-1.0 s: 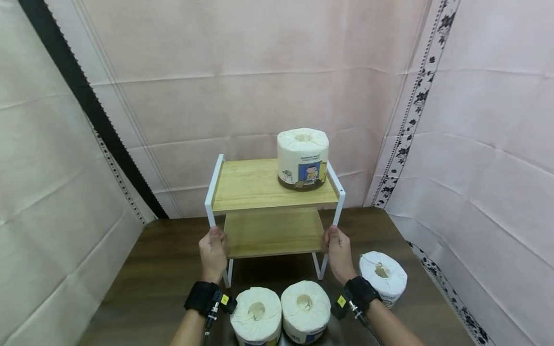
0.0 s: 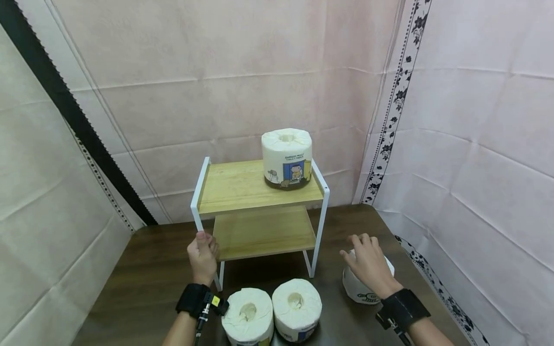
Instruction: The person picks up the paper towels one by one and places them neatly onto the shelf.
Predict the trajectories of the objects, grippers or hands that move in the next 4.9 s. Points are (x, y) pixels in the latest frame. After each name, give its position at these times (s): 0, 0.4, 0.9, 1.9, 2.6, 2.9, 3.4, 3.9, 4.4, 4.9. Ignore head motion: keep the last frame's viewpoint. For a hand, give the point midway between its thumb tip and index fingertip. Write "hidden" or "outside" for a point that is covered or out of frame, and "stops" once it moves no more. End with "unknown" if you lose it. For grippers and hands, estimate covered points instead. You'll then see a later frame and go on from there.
white-wrapped paper roll with black cartoon drawing: (366, 279) (365, 274) (364, 273) (366, 273) (364, 266) (363, 259) (360, 255) (353, 252) (335, 245) (319, 240)
right hand: (342, 246) (353, 261) (354, 267) (358, 269) (361, 262) (358, 256) (356, 250) (353, 250) (337, 243) (324, 236)

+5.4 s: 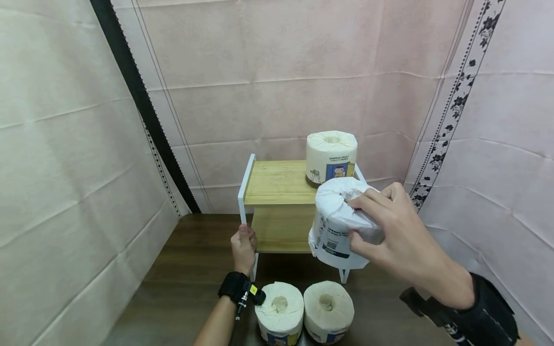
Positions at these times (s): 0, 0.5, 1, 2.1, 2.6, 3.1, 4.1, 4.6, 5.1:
white-wrapped paper roll with black cartoon drawing: (345, 223) (329, 209) (315, 194) (281, 165) (277, 162) stops
right hand: (348, 222) (331, 209) (318, 194) (285, 161) (280, 156) (275, 156) (260, 158) stops

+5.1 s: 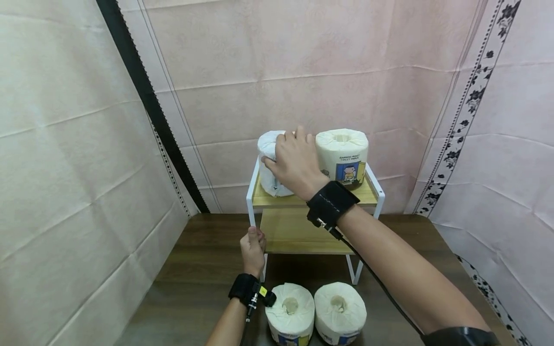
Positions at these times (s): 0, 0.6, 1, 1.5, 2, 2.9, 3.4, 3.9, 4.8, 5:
right hand: (271, 157) (274, 156) (275, 155) (278, 156) (282, 153) (266, 162) (268, 162) (266, 157) (273, 159) (274, 159)

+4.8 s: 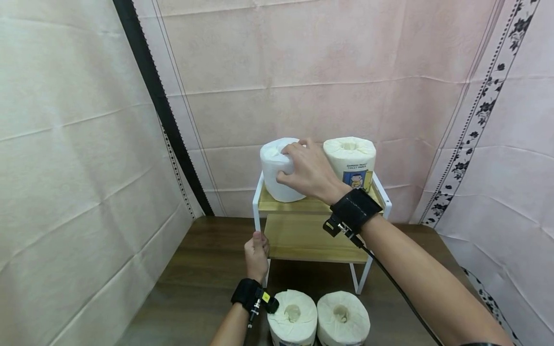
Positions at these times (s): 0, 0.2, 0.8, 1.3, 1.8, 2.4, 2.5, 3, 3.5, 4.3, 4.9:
right hand: (280, 164) (282, 164) (266, 163) (270, 170) (272, 167) (277, 161) (278, 161) (278, 163) (272, 161) (274, 168) (277, 160)

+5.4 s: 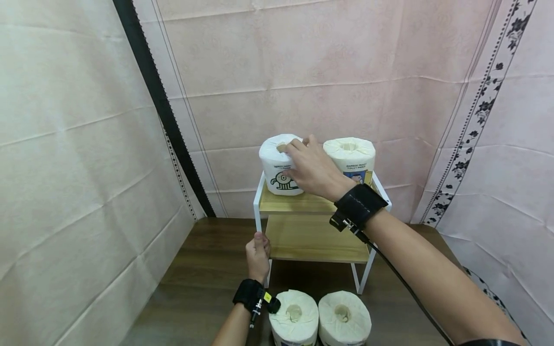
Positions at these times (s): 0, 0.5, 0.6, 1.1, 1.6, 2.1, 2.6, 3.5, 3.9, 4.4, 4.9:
right hand: (280, 161) (285, 161) (286, 162) (288, 161) (289, 160) (297, 158) (306, 171) (340, 216) (354, 228) (370, 242) (380, 239)

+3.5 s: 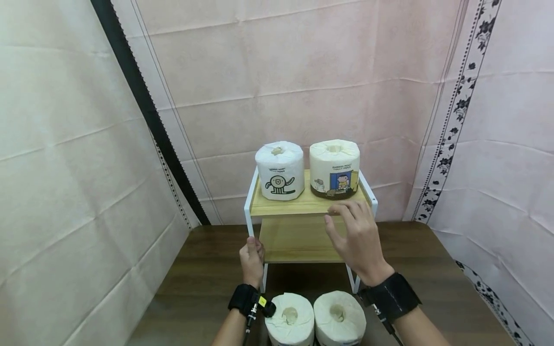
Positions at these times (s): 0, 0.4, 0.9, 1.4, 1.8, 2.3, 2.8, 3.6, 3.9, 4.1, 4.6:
left hand: (254, 246) (253, 246) (253, 246) (253, 246) (254, 245) (253, 246) (254, 243) (250, 246) (252, 254) (261, 271) (284, 320)
right hand: (327, 214) (342, 225) (359, 239) (369, 235) (364, 231) (360, 240) stops

